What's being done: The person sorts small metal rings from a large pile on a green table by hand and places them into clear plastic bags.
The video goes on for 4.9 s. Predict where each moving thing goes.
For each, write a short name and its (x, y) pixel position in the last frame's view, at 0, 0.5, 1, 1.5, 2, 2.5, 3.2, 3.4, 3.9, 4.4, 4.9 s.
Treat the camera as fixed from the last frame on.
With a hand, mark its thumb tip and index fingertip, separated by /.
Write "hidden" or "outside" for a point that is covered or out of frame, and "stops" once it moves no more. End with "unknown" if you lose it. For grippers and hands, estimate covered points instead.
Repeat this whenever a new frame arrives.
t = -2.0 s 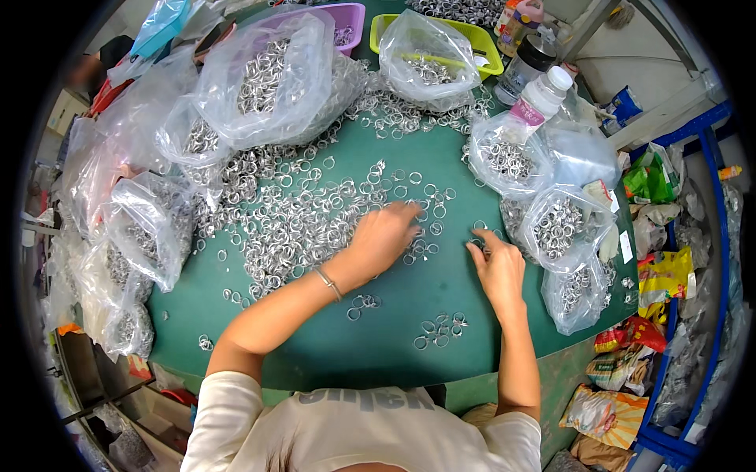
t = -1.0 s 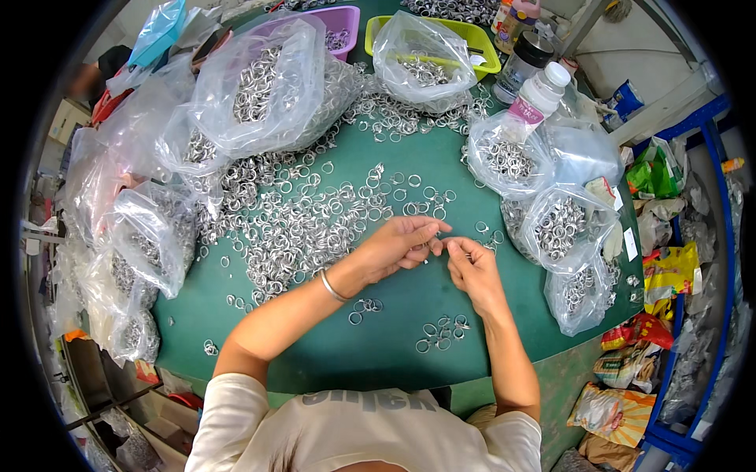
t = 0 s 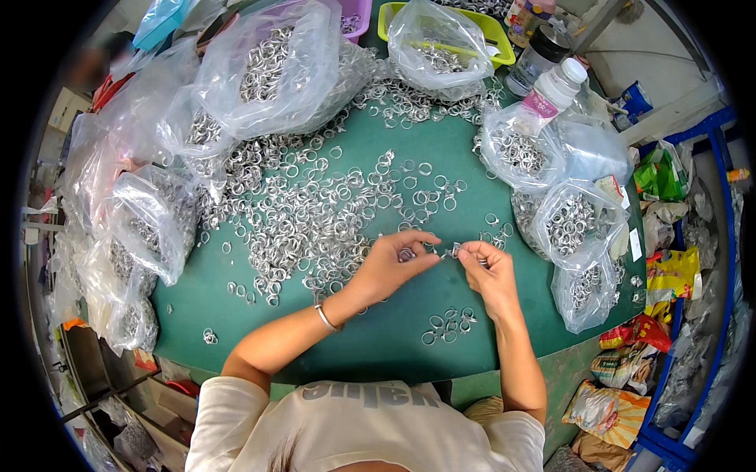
bunch of silver rings: hidden hidden hidden hidden hidden (443, 261) (443, 287) (443, 294) (442, 312) (445, 223) (431, 274)
small handful of silver rings: hidden hidden hidden hidden hidden hidden hidden hidden (369, 324) (407, 228) (380, 276)
silver ring: (455, 249) (457, 217) (459, 168) (421, 50) hidden hidden hidden hidden hidden hidden hidden
left hand: (433, 258)/(437, 246) (407, 253)/(415, 252) (396, 281)/(408, 279) (374, 274)/(388, 267) (421, 170)/(421, 165) (434, 241)/(435, 234) (362, 175)/(362, 168) (375, 222)/(384, 216) (371, 303)/(388, 293) (401, 234)/(405, 223) (372, 249)/(376, 266)
right hand: (458, 251)/(455, 255) (453, 253)/(461, 242) (462, 179)/(464, 175) (424, 47)/(419, 59) (453, 205)/(454, 194) (450, 211)/(430, 228) (431, 214)/(430, 202) (452, 231)/(451, 228) (438, 279)/(428, 278) (432, 229)/(438, 219) (448, 242)/(434, 244)

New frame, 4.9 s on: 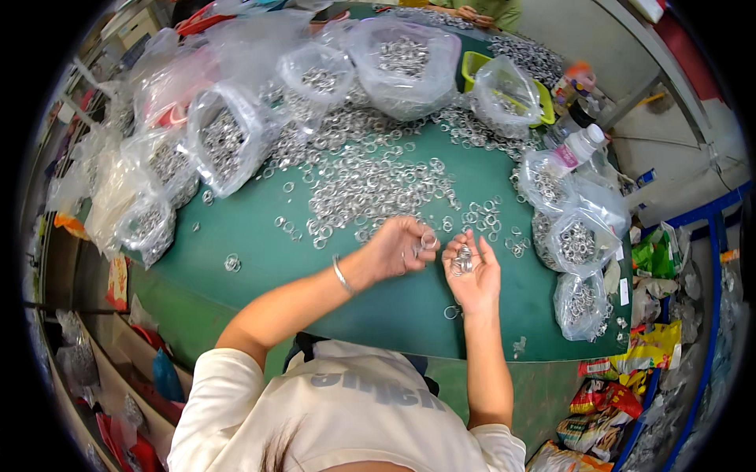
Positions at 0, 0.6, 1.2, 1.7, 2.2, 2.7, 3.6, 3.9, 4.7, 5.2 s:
bunch of silver rings: (462, 260) (356, 280) (259, 283) (236, 222) (227, 214) (219, 228) (236, 230) (229, 226) (214, 219) (217, 237)
small handful of silver rings: (424, 245) (317, 298) (260, 298) hidden hidden hidden hidden hidden hidden hidden
silver ring: hidden (194, 228) (194, 228) (194, 228) (203, 226) (201, 230) (209, 247) (204, 247) stops
left hand: (424, 222)/(424, 236) (302, 279)/(330, 266) (243, 280)/(262, 271) (185, 252)/(189, 243) (209, 229)/(204, 224) (207, 235)/(203, 232) (218, 251)/(213, 239) (215, 251)/(199, 228) (209, 248)/(202, 235) (206, 247)/(198, 232)
right hand: (480, 236)/(471, 234) (378, 248)/(367, 252) (261, 280)/(255, 271) (241, 208)/(238, 209) (227, 217)/(231, 209) (219, 231)/(220, 225) (233, 239)/(239, 238) (223, 216)/(224, 222) (225, 226)/(219, 210) (225, 239)/(218, 222)

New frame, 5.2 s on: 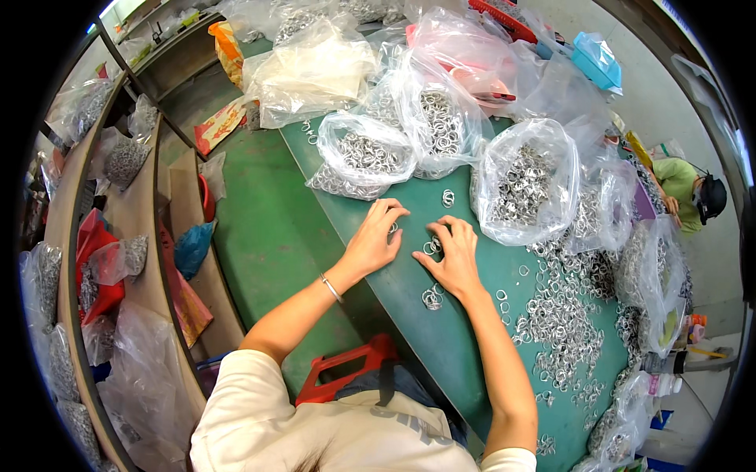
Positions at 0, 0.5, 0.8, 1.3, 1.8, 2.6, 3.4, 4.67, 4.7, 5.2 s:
bunch of silver rings: (432, 247) (463, 248) stops
left hand: (398, 232)/(407, 214) (403, 227)/(406, 203) (409, 237)/(417, 222) (509, 310)/(523, 281) (524, 346)/(540, 323) (508, 355)/(526, 342) (481, 331)/(492, 319) (497, 350)/(522, 334) (497, 351)/(522, 335) (485, 334)/(494, 328)
right hand: (426, 247)/(436, 227) (453, 250)/(461, 236) (490, 322)/(506, 299) (539, 358)/(554, 343) (533, 351)/(551, 328) (533, 372)/(538, 369) (497, 367)/(505, 359) (532, 376)/(540, 371) (535, 377)/(542, 371) (504, 373)/(510, 351)

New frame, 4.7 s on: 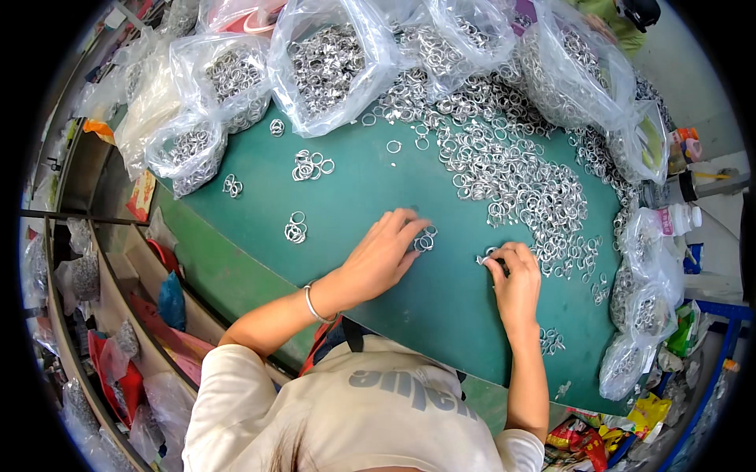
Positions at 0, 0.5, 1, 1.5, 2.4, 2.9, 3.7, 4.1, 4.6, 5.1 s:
left hand: (413, 254)/(430, 222) (377, 243)/(387, 230) (402, 254)/(404, 241) (249, 194)/(241, 186) (451, 180)/(451, 170) (443, 205)/(452, 185) (421, 193)/(434, 174) (427, 264)/(441, 233) (315, 183)/(307, 173) (274, 178)/(267, 170)
right hand: (490, 263)/(495, 254) (425, 279)/(418, 249) (447, 254)/(444, 236) (485, 264)/(487, 248) (503, 241)/(510, 224) (498, 223)/(503, 213) (477, 215)/(468, 209) (446, 245)/(436, 222) (429, 235)/(427, 216) (441, 227)/(446, 219)

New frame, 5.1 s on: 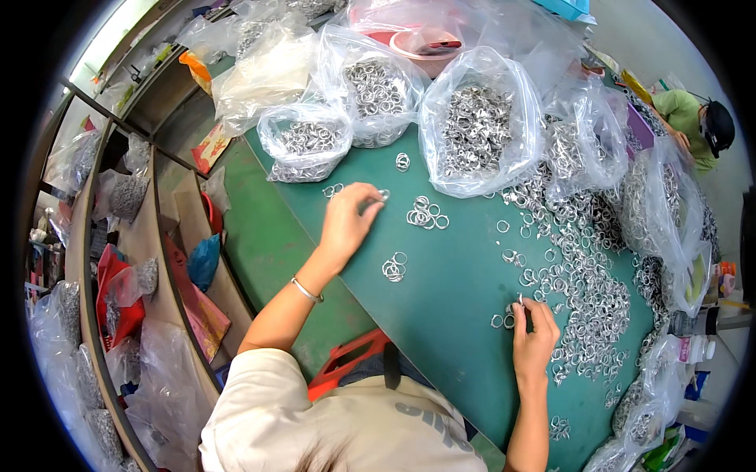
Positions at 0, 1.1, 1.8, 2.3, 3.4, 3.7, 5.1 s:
silver ring: hidden hidden hidden hidden (534, 368) (501, 370) (464, 343)
left hand: (382, 204)/(379, 195) (344, 200)/(358, 184) (500, 267)/(514, 259) (501, 252)/(510, 252) (454, 362)/(477, 342) (480, 344)/(500, 323) (426, 261)/(448, 243)
right hand: (515, 306)/(521, 301) (544, 314)/(552, 302) (541, 321)/(550, 300) (533, 329)/(543, 308) (525, 376)/(539, 366) (498, 375)/(516, 360) (517, 337)/(530, 323)

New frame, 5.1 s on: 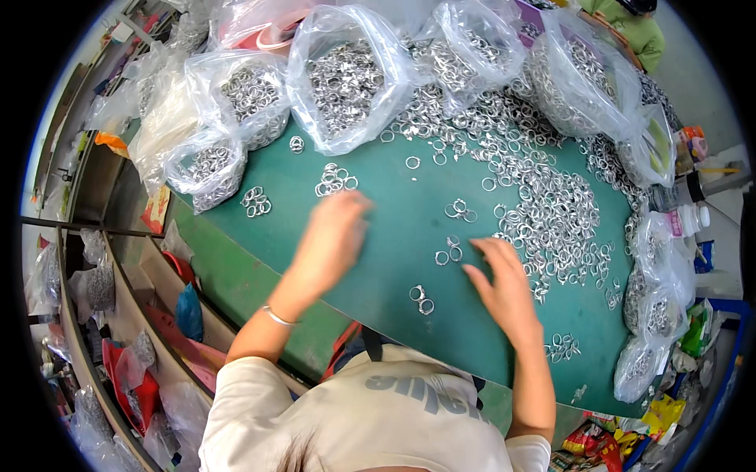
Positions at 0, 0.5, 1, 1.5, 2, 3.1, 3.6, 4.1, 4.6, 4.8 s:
left hand: (350, 229)/(362, 203) (441, 264)/(453, 243) (438, 261)/(449, 240) (429, 260)/(434, 243) (424, 271)/(432, 256) (475, 302)/(500, 278) (512, 271)/(527, 268) (560, 289)/(580, 277) (564, 308)/(578, 300) (564, 301)/(571, 296)
right hand: (474, 269)/(481, 250) (466, 270)/(473, 256) (647, 248)/(658, 243) (465, 265)/(468, 245) (452, 297)/(456, 267) (565, 353)/(577, 339) (569, 291)/(576, 284) (571, 307)/(580, 295) (590, 311)/(597, 302) (594, 315)/(603, 304)

